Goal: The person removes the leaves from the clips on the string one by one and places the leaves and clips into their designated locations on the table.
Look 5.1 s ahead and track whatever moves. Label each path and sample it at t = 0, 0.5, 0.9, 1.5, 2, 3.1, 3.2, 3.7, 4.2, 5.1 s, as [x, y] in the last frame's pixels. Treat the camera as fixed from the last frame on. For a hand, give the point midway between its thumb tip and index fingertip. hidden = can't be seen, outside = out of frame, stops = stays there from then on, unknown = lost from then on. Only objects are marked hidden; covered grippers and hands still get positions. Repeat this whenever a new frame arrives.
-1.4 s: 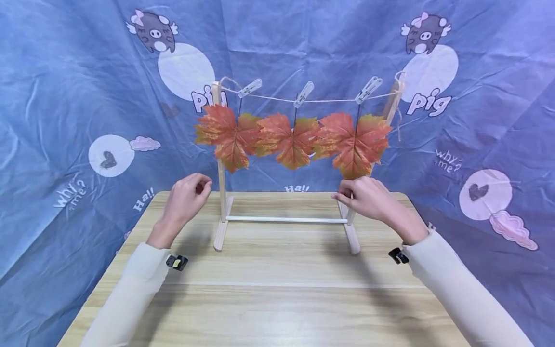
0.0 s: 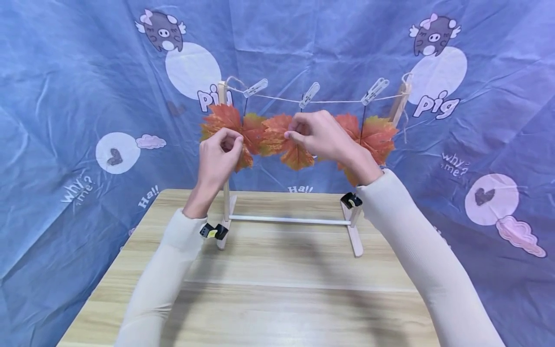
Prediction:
orange maple leaf: [243, 133] [243, 133] [243, 133] [248, 138] [247, 141] [241, 142] [239, 142] [236, 145] [233, 153] [244, 171]
pale plastic clothespin: [256, 88] [256, 88] [256, 88] [255, 88] [254, 90] [264, 77] [265, 76] [278, 66] [303, 65] [346, 92]
left hand: [245, 137] [244, 113] [244, 100] [250, 97] [252, 98] [247, 96] [246, 95] [240, 99] [235, 108] [237, 128]
right hand: [292, 135] [276, 105] [275, 80] [265, 73] [260, 81] [273, 67] [274, 66] [288, 54] [311, 53] [354, 88]

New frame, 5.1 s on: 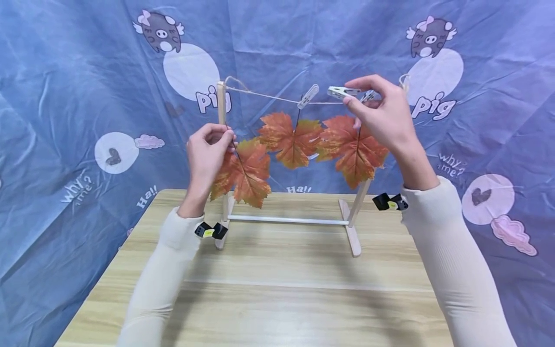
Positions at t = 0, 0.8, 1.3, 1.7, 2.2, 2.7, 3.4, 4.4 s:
orange maple leaf: [243, 172] [252, 192] [255, 206] [259, 218] [262, 229] [270, 236] [272, 249] [272, 252]
pale plastic clothespin: [344, 93] [369, 129] [383, 155] [393, 170] [392, 185] [383, 198] [377, 213] [372, 222]
left hand: [236, 129] [241, 157] [242, 176] [244, 189] [247, 200] [252, 213] [253, 230] [252, 236]
right hand: [352, 89] [381, 131] [397, 158] [405, 174] [403, 189] [392, 202] [386, 219] [381, 227]

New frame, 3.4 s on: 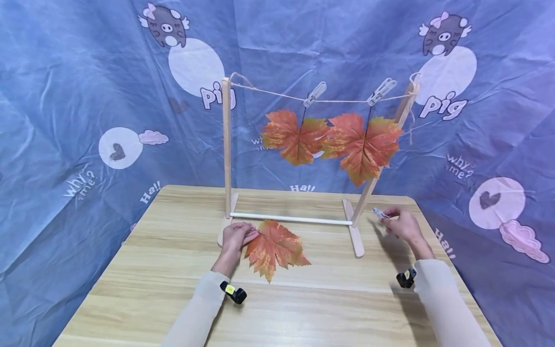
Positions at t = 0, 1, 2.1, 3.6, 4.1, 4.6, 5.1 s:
left hand: [256, 227] [255, 233] [251, 216] [265, 172] [273, 157] [286, 142] [296, 124]
right hand: [391, 219] [385, 227] [394, 207] [385, 160] [368, 148] [351, 129] [338, 103]

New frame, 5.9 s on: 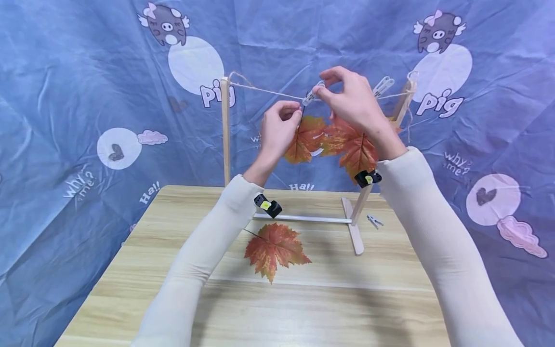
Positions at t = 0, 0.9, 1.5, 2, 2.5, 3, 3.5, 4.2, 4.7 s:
orange maple leaf: [303, 140] [303, 140] [302, 142] [303, 148] [300, 154] [293, 157] [288, 166] [286, 180] [282, 190]
pale plastic clothespin: [313, 93] [313, 93] [314, 90] [321, 83] [323, 78] [323, 88] [331, 101] [342, 117] [354, 131]
left hand: [306, 106] [310, 104] [309, 102] [311, 101] [306, 104] [295, 110] [286, 121] [277, 139] [271, 150]
right hand: [322, 78] [319, 83] [325, 77] [333, 70] [333, 68] [332, 79] [340, 90] [352, 113] [365, 126]

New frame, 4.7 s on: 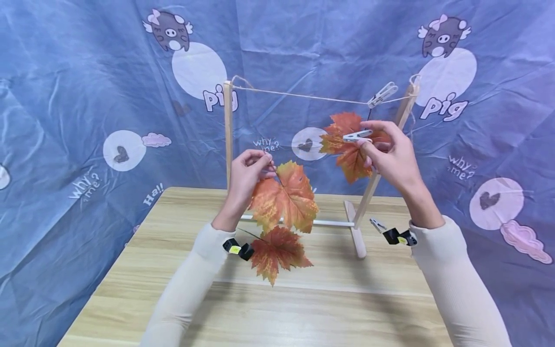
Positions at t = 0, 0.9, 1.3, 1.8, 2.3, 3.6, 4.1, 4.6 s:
orange maple leaf: [284, 198] [280, 219] [279, 225] [280, 236] [280, 244] [280, 255] stops
pale plastic clothespin: [357, 137] [383, 163] [390, 174] [393, 184] [391, 196] [397, 226] stops
left hand: [274, 155] [270, 180] [268, 191] [268, 204] [268, 215] [268, 233] [264, 229] [262, 225]
right hand: [368, 132] [395, 161] [402, 173] [404, 186] [401, 199] [407, 231] stops

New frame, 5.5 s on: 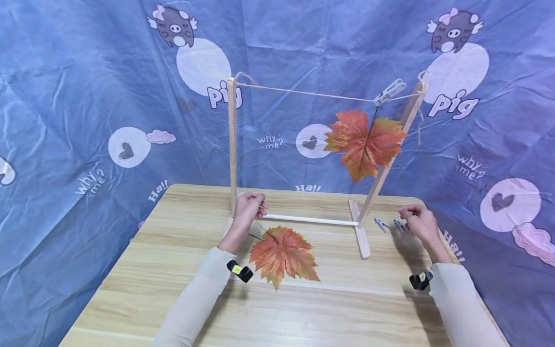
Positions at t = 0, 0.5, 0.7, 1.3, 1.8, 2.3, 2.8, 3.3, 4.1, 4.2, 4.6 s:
left hand: [269, 198] [275, 188] [277, 186] [287, 176] [302, 162] [322, 146] [348, 127] [367, 109] [378, 106] [380, 108] [387, 108]
right hand: [409, 211] [402, 192] [401, 188] [403, 163] [404, 137] [403, 115] [412, 93] [420, 73] [401, 83] stops

